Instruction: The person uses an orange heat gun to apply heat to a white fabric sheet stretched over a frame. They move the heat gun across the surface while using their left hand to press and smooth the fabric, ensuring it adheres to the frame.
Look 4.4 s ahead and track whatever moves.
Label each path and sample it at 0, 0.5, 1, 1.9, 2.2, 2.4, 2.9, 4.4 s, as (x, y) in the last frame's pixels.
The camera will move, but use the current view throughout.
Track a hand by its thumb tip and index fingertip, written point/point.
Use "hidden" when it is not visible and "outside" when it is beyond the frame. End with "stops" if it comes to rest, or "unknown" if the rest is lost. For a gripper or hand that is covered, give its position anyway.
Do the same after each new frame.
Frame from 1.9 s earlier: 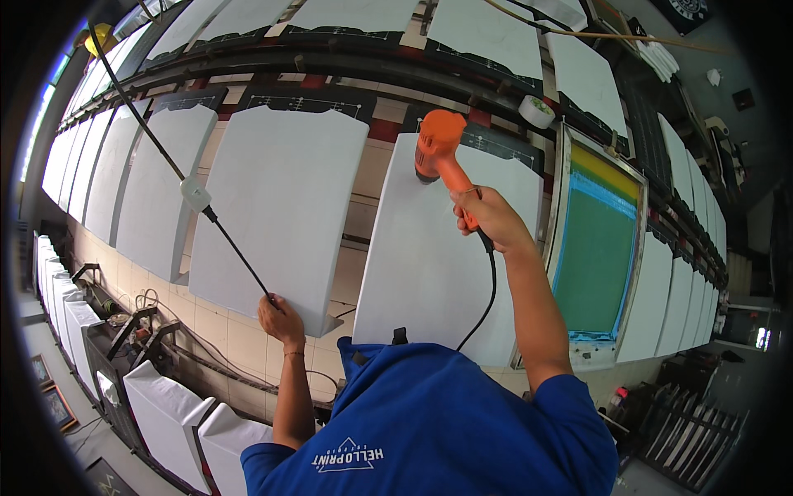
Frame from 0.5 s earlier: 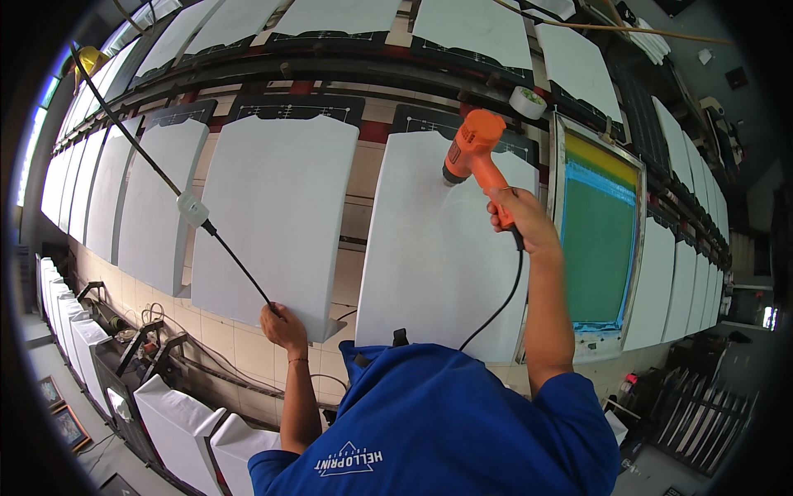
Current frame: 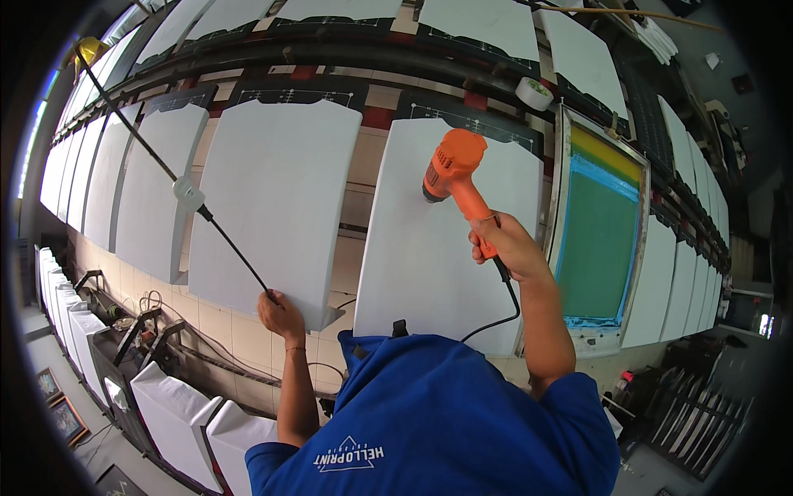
orange heat gun: (457, 176) (425, 191) (483, 165) (504, 170) (520, 188) (538, 174) (530, 164) (554, 220)
black power cord with white socket: (192, 198) (191, 198) (191, 200) (188, 200) (188, 200) (188, 194) (175, 188) (175, 188)
left hand: (275, 293)/(272, 293) (275, 293)/(272, 293) (274, 294)/(271, 295) (273, 292)/(269, 292) (272, 292)/(270, 293) (261, 296)/(262, 295) (261, 261)/(238, 255) (244, 248)/(224, 243)
right hand: (473, 219)/(469, 226) (448, 234)/(450, 241) (496, 202)/(493, 212) (515, 206)/(512, 215) (529, 224)/(524, 232) (537, 205)/(529, 215) (535, 198)/(527, 209) (547, 253)/(539, 261)

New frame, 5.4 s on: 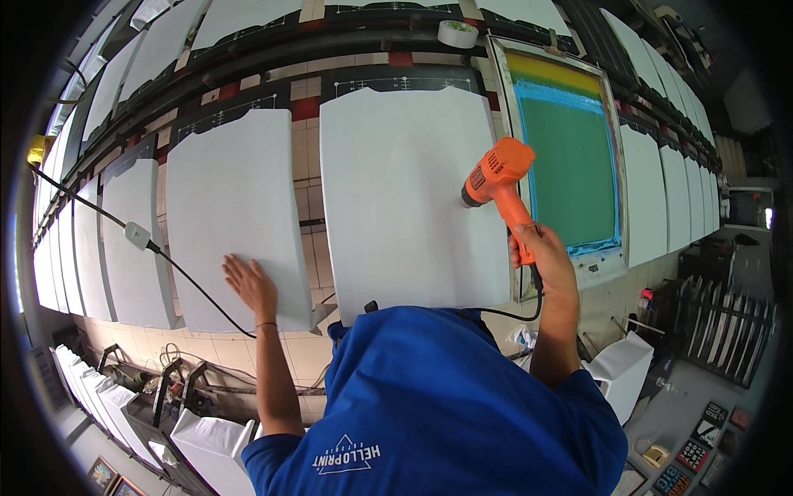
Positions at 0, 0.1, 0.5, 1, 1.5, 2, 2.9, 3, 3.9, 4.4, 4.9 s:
orange heat gun: (502, 184) (504, 187) (508, 198) (395, 177) (377, 200) (413, 179) (467, 184) (495, 189) (521, 218) (376, 240) (516, 234)
left hand: (252, 261)/(228, 255) (233, 263)/(212, 262) unknown
right hand: (517, 226)/(512, 230) (516, 232)/(511, 236) (519, 241)/(513, 249) (416, 223)/(415, 231) (405, 242)/(409, 250) (437, 224)/(438, 234) (484, 225)/(477, 227) (500, 229)/(494, 232) (518, 258)/(509, 256) (406, 288)/(402, 288) (514, 278)/(505, 275)

